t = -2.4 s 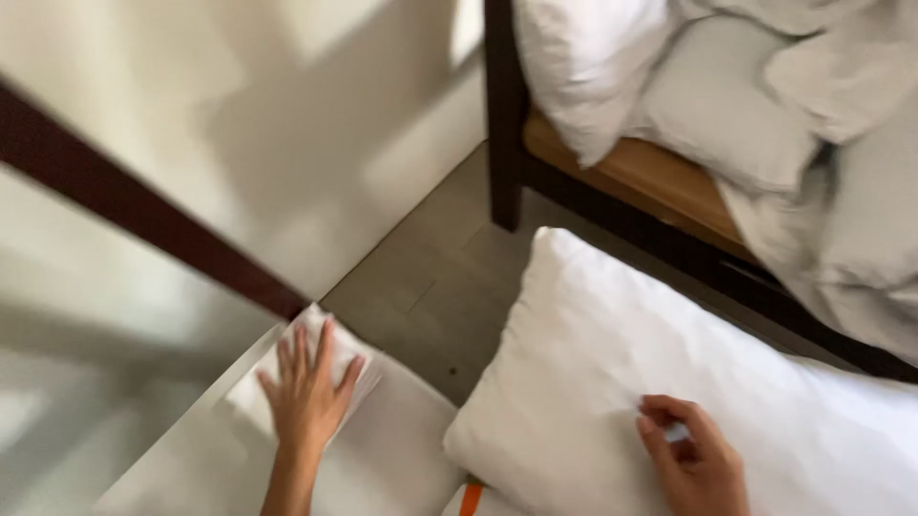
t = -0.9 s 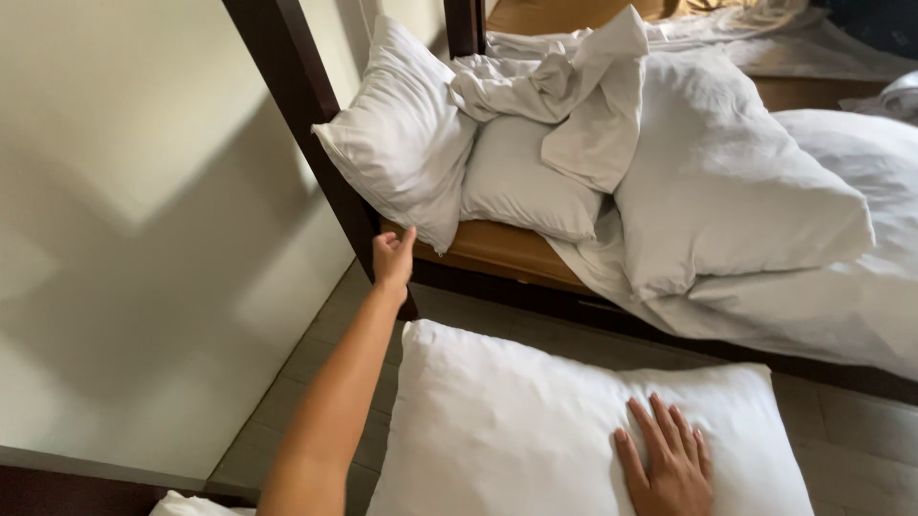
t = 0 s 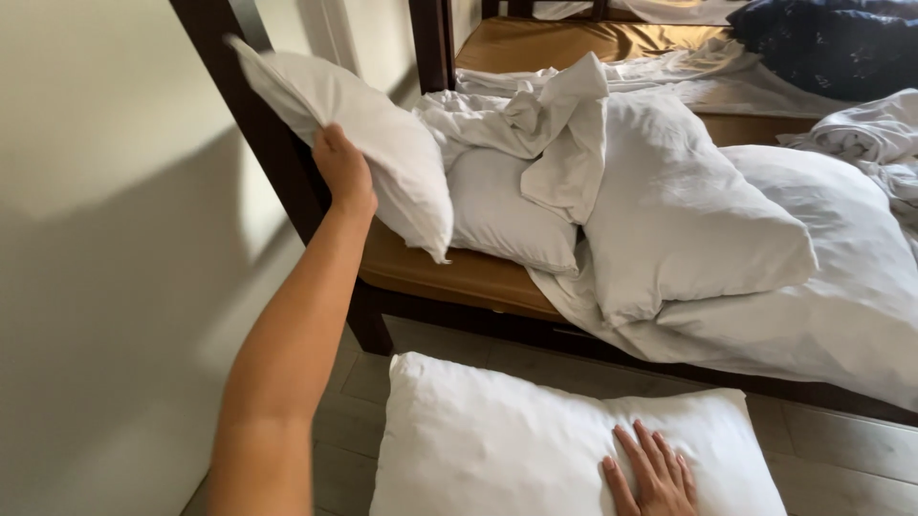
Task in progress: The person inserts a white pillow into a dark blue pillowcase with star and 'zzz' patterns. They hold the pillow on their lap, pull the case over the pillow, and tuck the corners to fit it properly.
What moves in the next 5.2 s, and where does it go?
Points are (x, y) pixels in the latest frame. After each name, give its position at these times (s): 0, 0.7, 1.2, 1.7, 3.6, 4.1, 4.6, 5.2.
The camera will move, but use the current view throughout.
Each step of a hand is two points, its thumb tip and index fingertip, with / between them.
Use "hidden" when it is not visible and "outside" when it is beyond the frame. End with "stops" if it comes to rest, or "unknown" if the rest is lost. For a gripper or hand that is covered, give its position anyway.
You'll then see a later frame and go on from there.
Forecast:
white zippered pillowcase: (366, 143) (393, 380) (353, 463) (457, 350) (554, 305) (594, 318) (578, 346) (575, 348)
right hand: (607, 464)/(617, 432) (564, 464)/(546, 423) outside/(433, 505) outside/(586, 497) outside/(629, 454) unknown

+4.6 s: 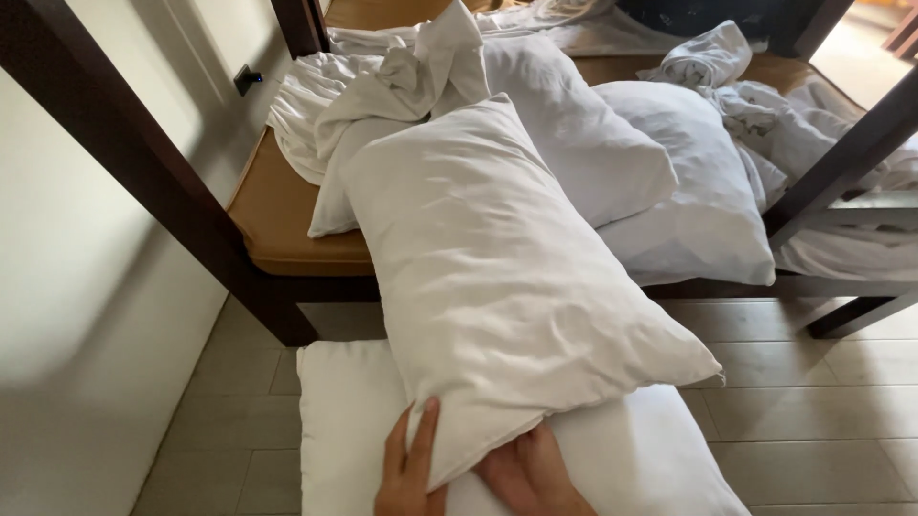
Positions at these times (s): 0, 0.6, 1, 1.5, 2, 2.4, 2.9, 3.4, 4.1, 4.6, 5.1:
white zippered pillowcase: (495, 280) (494, 283) (477, 314) (480, 297) (472, 320) (484, 305) (488, 324) stops
left hand: (447, 458)/(436, 410) (404, 480)/(400, 417) (369, 480)/(375, 477) (508, 387)/(475, 325) (455, 503)/(408, 440) outside/(365, 499) outside outside outside outside outside

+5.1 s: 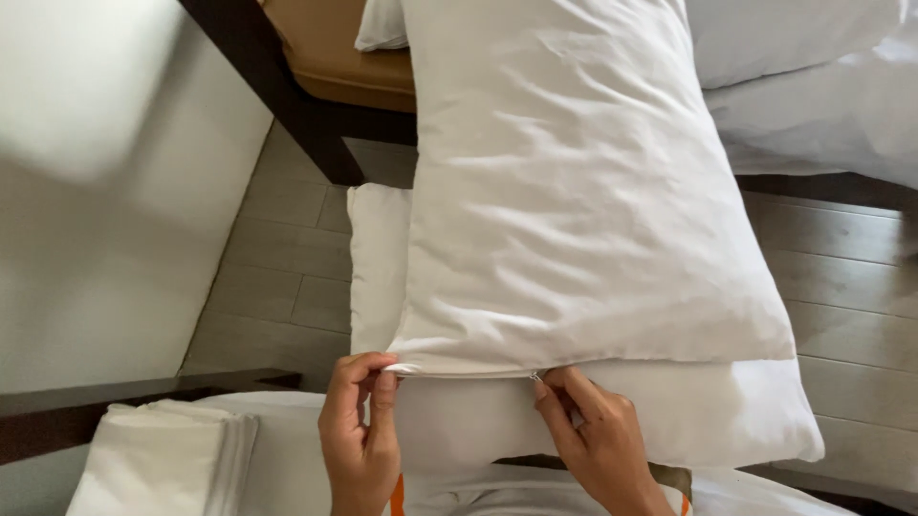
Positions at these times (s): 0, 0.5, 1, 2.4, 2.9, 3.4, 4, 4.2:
white zippered pillowcase: (574, 179) (570, 183) (567, 178) (557, 183) (555, 161) (561, 142) (572, 133) (563, 135)
navy star-patterned pillow: hidden hidden hidden hidden (532, 368) (575, 342) (587, 344) (591, 341)
left hand: (392, 378)/(398, 363) (527, 394)/(539, 371) (519, 374)/(513, 375) (410, 392)/(392, 355) (383, 352)/(403, 327) (397, 297)/(415, 304) (469, 318)/(452, 279) (513, 302)/(498, 297)
right hand: (538, 393)/(542, 397) (548, 397)/(547, 390) (576, 394)/(577, 392) (727, 381)/(777, 358) (767, 324)/(785, 308) (794, 286)/(759, 265) (789, 276)/(764, 281) (792, 275)/(768, 271)

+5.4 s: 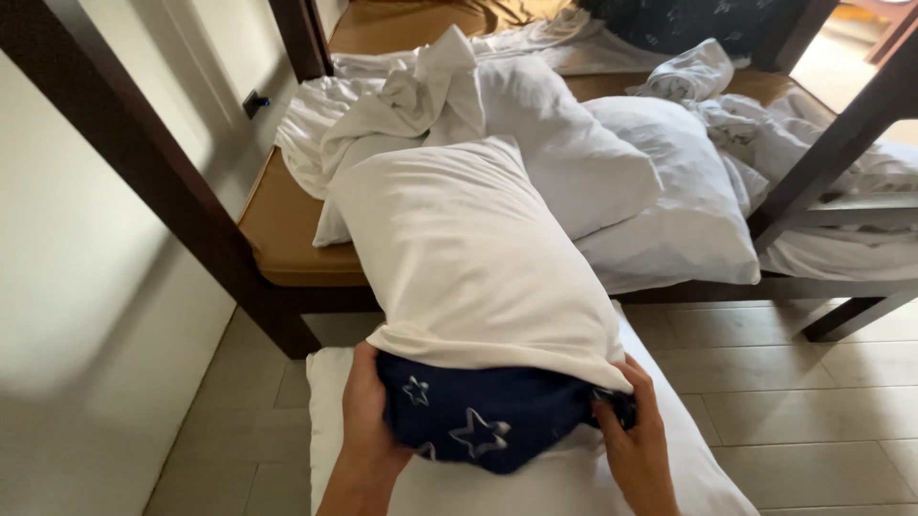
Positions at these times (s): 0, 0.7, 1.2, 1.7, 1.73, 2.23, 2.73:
white zippered pillowcase: (466, 258) (445, 315) (430, 358) (429, 328) (428, 328) (417, 331) (410, 327)
navy star-patterned pillow: (495, 411) (538, 465) outside (479, 498) (485, 483) (491, 485) (478, 466)
left hand: (375, 341)/(408, 328) (421, 446)/(466, 403) (418, 510)/(394, 425) (423, 368)/(436, 325) (401, 346)/(407, 306) (315, 412)/(310, 383) outside/(479, 513)
right hand: (596, 407)/(608, 365) (555, 459)/(553, 419) outside outside outside outside (629, 455)/(620, 449)

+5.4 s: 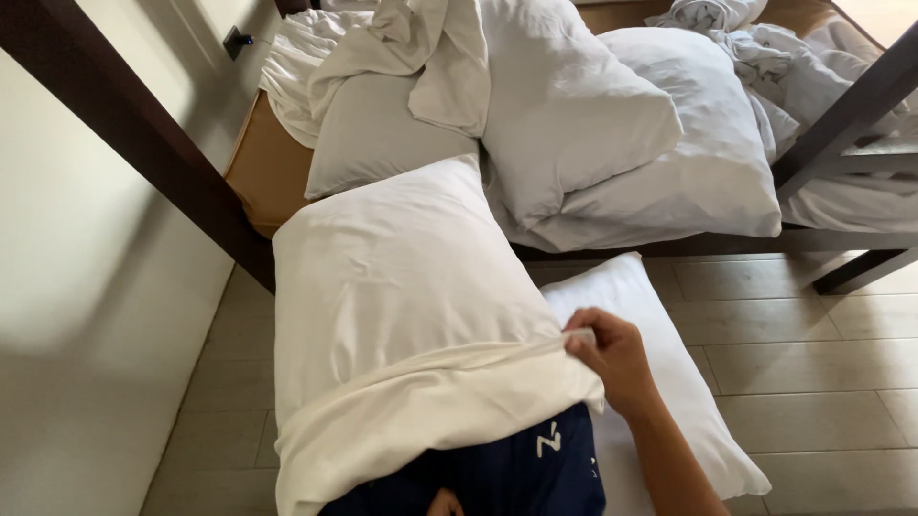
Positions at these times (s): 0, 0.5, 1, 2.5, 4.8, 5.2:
white zippered pillowcase: (409, 330) (398, 339) (425, 316) (424, 327) (454, 278) (451, 267)
navy star-patterned pillow: hidden hidden (531, 443) (597, 442) (633, 387) (638, 359)
right hand: (563, 340)/(565, 335) (535, 361)/(532, 328) (496, 501)/(480, 459) (478, 514)/(494, 514) outside/(657, 448) (665, 460)/(659, 460)

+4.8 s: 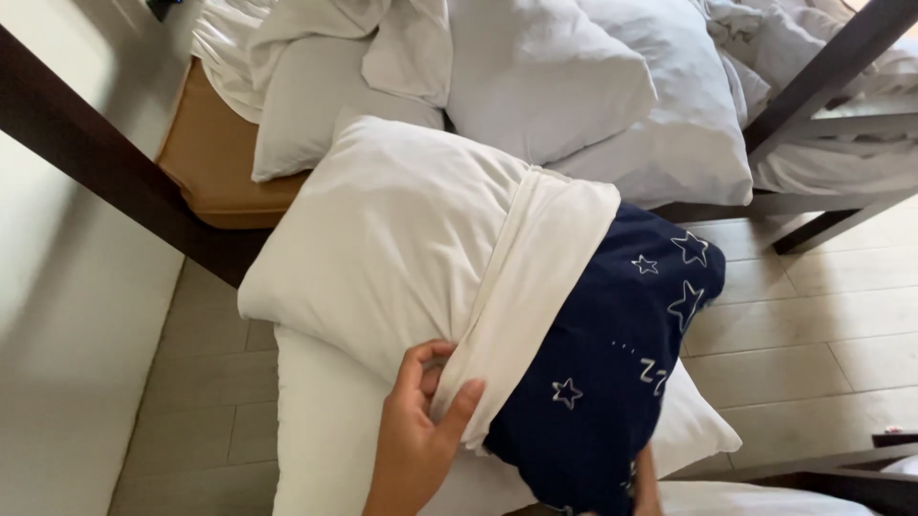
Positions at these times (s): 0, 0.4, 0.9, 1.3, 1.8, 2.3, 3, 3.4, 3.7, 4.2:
white zippered pillowcase: (423, 258) (419, 247) (410, 254) (420, 261) (420, 267) (423, 265) (435, 246) (429, 260) (426, 253) (340, 226)
navy star-patterned pillow: (610, 358) (615, 331) (603, 369) (608, 370) (618, 394) (605, 364) (602, 396) (604, 403) (566, 398) (693, 449)
left hand: (475, 387)/(455, 347) (404, 341)/(390, 331) (486, 307)/(456, 281) (479, 341)/(460, 327) (569, 243)/(573, 197) (420, 252)/(417, 221) (355, 318)/(341, 305) (476, 306)/(429, 274) (466, 311)/(423, 280) (414, 338)/(333, 323)
right hand: (582, 501)/(634, 416) (643, 431)/(636, 430) (628, 477)/(666, 412) (532, 367)/(558, 329) (506, 455)/(521, 427) (570, 396)/(571, 374) (578, 472)/(588, 447) (621, 483)/(608, 475) (604, 319)/(623, 284) outside

